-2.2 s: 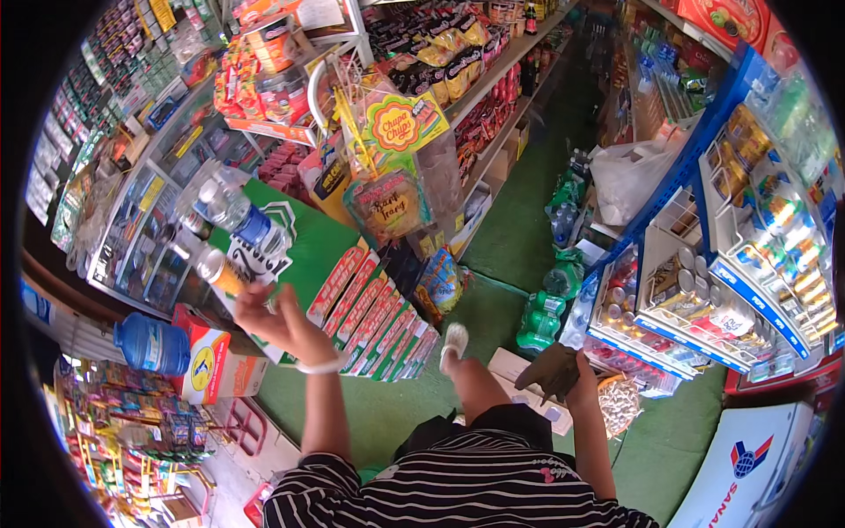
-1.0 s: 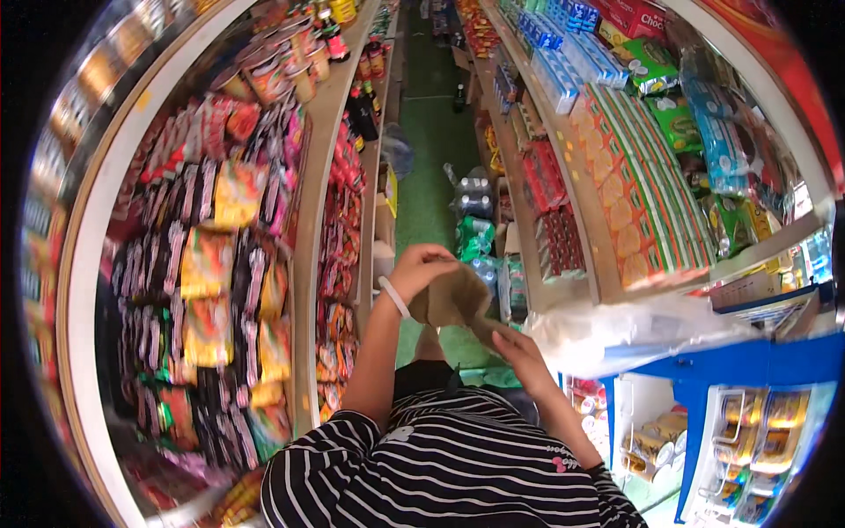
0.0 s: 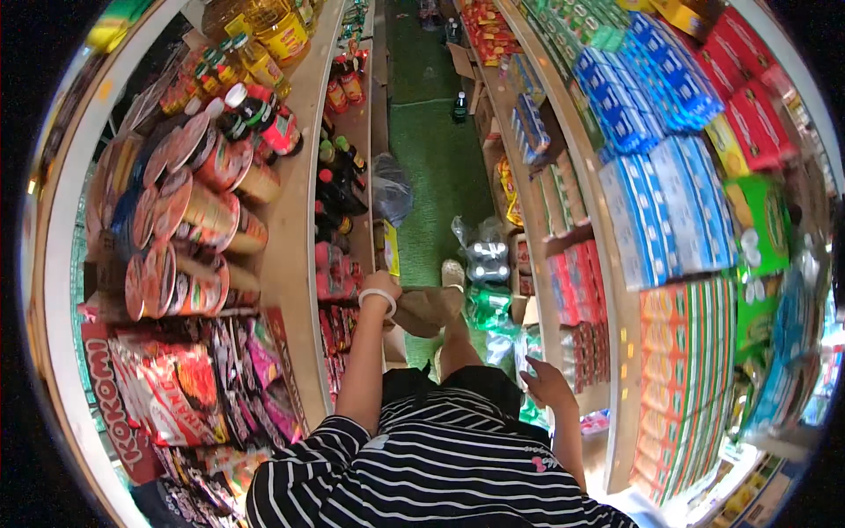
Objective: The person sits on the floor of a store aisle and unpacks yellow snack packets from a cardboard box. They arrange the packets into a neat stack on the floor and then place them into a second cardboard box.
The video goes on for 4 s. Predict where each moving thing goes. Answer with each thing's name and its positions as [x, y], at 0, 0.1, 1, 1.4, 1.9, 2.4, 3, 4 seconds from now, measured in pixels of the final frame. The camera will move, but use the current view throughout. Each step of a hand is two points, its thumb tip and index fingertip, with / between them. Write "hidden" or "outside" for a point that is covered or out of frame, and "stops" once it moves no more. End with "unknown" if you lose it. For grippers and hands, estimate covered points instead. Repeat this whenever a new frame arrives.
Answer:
olive-brown cloth: [422, 310] [412, 294] [406, 233] [386, 243] [342, 251] hidden hidden [439, 179]
left hand: [396, 285]/[388, 285] [390, 278]/[382, 277] [391, 232]/[391, 229] [384, 238]/[379, 232] [374, 245]/[370, 238] [373, 220]/[369, 222] [378, 201]/[377, 202] [422, 167]/[424, 170]
right hand: [524, 373]/[530, 356] [527, 349]/[535, 333] [478, 266]/[479, 251] [486, 268]/[488, 252] [486, 266]/[492, 253] [491, 262]/[500, 252] stops

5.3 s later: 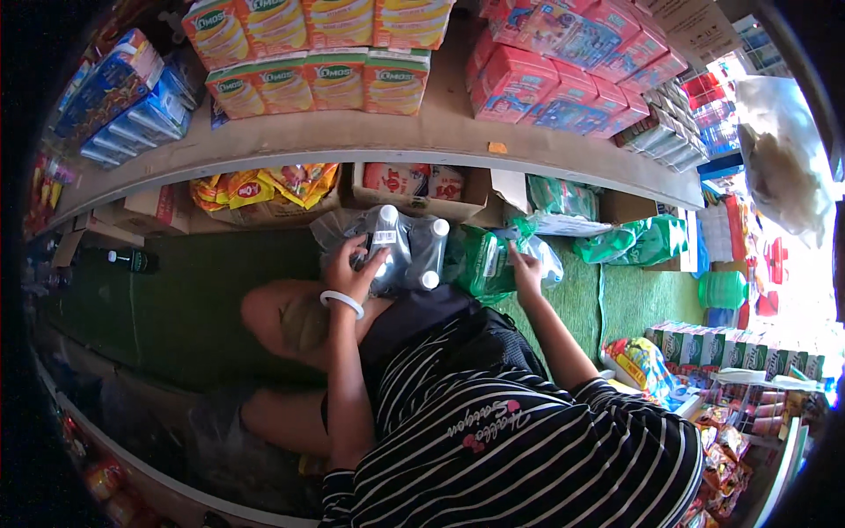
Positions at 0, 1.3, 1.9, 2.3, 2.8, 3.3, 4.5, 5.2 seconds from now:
shrink-wrapped pack of dark bottles with white caps: [397, 251] [411, 260] [406, 250] [414, 240] [426, 230] [417, 237] [491, 247] [475, 241]
green plastic-wrapped soda pack: [483, 261] [501, 254] [483, 258] [485, 259] [524, 263] [517, 302] [517, 302] hidden
left hand: [385, 255]/[363, 240] [391, 255]/[375, 240] [385, 252]/[368, 239] [387, 251]/[368, 239] [394, 247]/[381, 240] [404, 252]/[387, 253] [343, 265]/[348, 263] [240, 383]/[243, 380]
right hand: [514, 244]/[514, 259] [599, 255]/[598, 257] [513, 252]/[518, 259] [524, 238]/[526, 243] [582, 240]/[585, 253] [432, 246]/[458, 263] [480, 233]/[490, 229] [292, 200]/[268, 160]

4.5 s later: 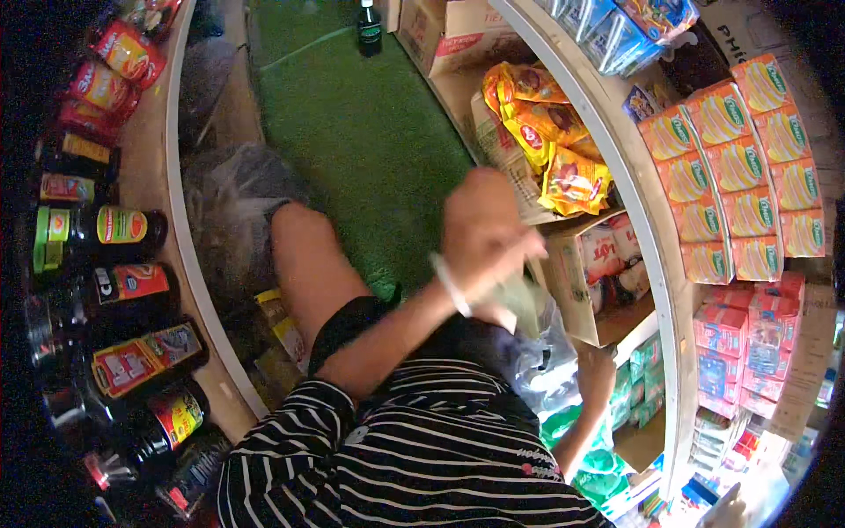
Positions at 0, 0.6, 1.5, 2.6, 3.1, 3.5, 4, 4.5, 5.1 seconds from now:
shrink-wrapped pack of dark bottles with white caps: [544, 363] [544, 340] stops
yellow A-One packet: hidden [577, 179] [438, 149] [390, 163] [403, 171] [395, 181] stops
yellow A-One packet: hidden hidden hidden [577, 170] [437, 161] [430, 169] stops
handful of yellow-orange packets: hidden hidden hidden hidden hidden hidden [531, 78] [399, 139] [435, 114]
left hand: [539, 273]/[537, 274] [316, 196]/[320, 197] [380, 238]/[376, 236] [378, 169]/[372, 157] [392, 176]/[382, 163] [404, 140]/[387, 116] [525, 88]/[529, 67] [387, 158]/[385, 153] [496, 105]/[522, 102]
right hand: [578, 356]/[581, 361] [527, 179]/[556, 142] [440, 144]/[450, 126] [543, 144]/[544, 120] [433, 186]/[422, 173] [501, 131]/[508, 112] [531, 131]/[545, 104] [418, 167]/[415, 151] [564, 143]/[584, 118]

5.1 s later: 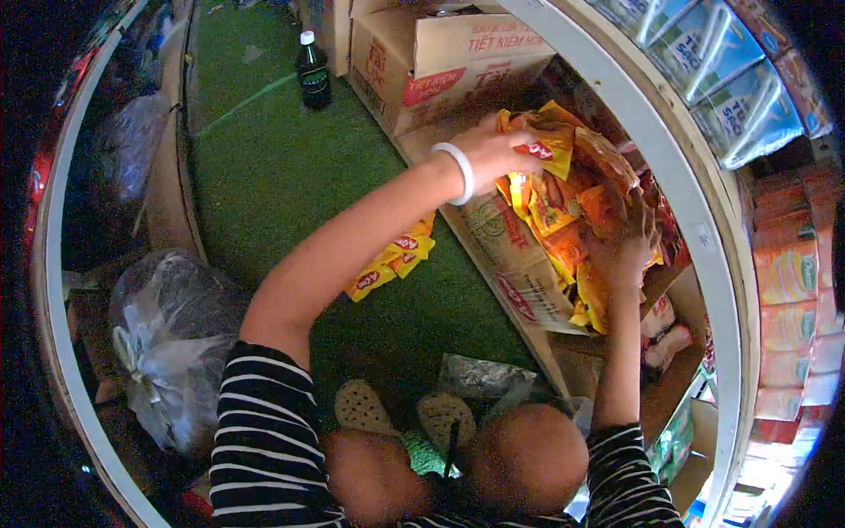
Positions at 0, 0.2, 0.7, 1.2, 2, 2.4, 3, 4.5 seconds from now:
handful of yellow-orange packets: [541, 145] [534, 156] [353, 213] [346, 221] [346, 221] hidden hidden hidden
handful of yellow-orange packets: hidden hidden hidden hidden [614, 233] [388, 234] [365, 280] hidden
handful of yellow-orange packets: hidden hidden hidden hidden hidden [597, 161] [575, 152] [595, 171]
left hand: [501, 176]/[539, 170] [492, 182]/[530, 172] [319, 260]/[335, 234] [525, 257]/[537, 198] [565, 238]/[561, 208] [375, 224]/[393, 216] [511, 204]/[577, 155] [557, 172]/[574, 150]
right hand: [594, 223]/[621, 188] [595, 228]/[603, 192] [390, 265]/[362, 233] [585, 262]/[607, 218] [631, 263]/[649, 236] [459, 294]/[441, 242] [583, 194]/[612, 160] [613, 190]/[632, 170]

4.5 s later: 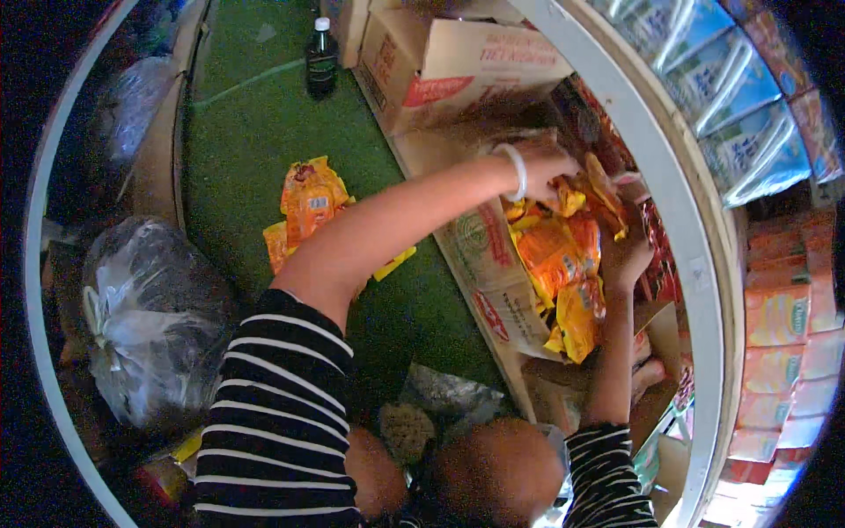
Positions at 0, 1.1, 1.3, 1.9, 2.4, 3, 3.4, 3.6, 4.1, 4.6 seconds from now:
handful of yellow-orange packets: [588, 195] [344, 201] [342, 204] [342, 204] hidden hidden hidden hidden hidden hidden
handful of yellow-orange packets: hidden hidden hidden [552, 268] [549, 262] [406, 169] [324, 221] [338, 215] stops
handful of yellow-orange packets: hidden [568, 318] [568, 318] [569, 318] [568, 320] [466, 306] [378, 284] [379, 298] stops
handful of yellow-orange packets: hidden hidden hidden hidden hidden hidden [578, 237] [578, 237] [565, 227] [607, 220]
left hand: [547, 192]/[568, 172] [331, 256]/[347, 219] [323, 242]/[338, 218] [565, 279]/[547, 225] [555, 261]/[522, 200] [373, 151]/[408, 150] [294, 177]/[293, 167] [332, 168]/[329, 140] [506, 258]/[536, 185] [515, 262]/[499, 222]
right hand: [603, 217]/[625, 199] [381, 257]/[380, 208] [378, 287]/[375, 254] [556, 313]/[592, 277] [558, 313]/[595, 278] [482, 282]/[488, 247] [390, 319]/[388, 305] [466, 308]/[475, 324] [546, 258]/[584, 210] [606, 224]/[625, 223]

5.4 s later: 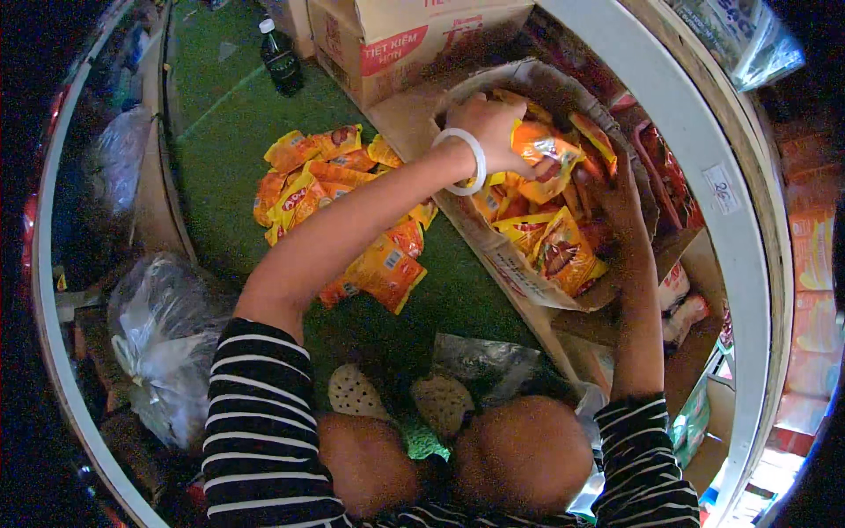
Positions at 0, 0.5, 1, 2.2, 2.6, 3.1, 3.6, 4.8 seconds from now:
handful of yellow-orange packets: [544, 156] [489, 68] [289, 140] [271, 139] stops
handful of yellow-orange packets: [594, 152] [606, 146] [489, 113] hidden hidden hidden hidden hidden
torn A-One cardboard box: [541, 191] [541, 191] [541, 191] [546, 183] [542, 185] [470, 218] [448, 224] [409, 318]
left hand: [529, 172]/[515, 120] [487, 82]/[462, 53] [272, 142]/[285, 145] [512, 261]/[504, 232] [471, 280]/[469, 271] [418, 319]/[440, 300] [315, 347]/[323, 329] [314, 253]/[331, 266]
right hand: [567, 183]/[599, 139] [595, 167]/[613, 140] [498, 118]/[518, 98] [632, 217]/[653, 196] [646, 217]/[662, 193] [599, 311]/[617, 294] [531, 366]/[564, 346] [538, 310]/[509, 311]

